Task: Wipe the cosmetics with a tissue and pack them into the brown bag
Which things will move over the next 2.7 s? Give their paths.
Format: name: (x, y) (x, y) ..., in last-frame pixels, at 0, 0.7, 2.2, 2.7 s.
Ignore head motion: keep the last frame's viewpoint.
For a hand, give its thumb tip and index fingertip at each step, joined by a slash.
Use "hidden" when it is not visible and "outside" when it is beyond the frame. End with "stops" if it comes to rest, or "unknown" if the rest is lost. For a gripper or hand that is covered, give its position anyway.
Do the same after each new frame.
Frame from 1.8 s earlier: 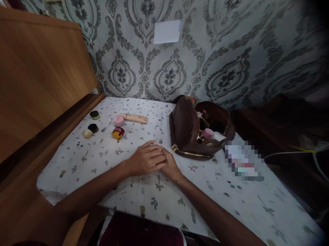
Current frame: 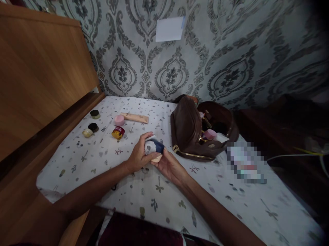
peach jar with blue lid: (157, 150) (158, 149) (159, 146) (165, 148)
left hand: (160, 154)/(152, 134) (161, 155)/(154, 136) (159, 156)/(155, 138) (162, 154)/(158, 140)
right hand: (163, 147)/(154, 148) (165, 144)/(159, 142) (166, 142)/(153, 151) (170, 159)/(174, 136)

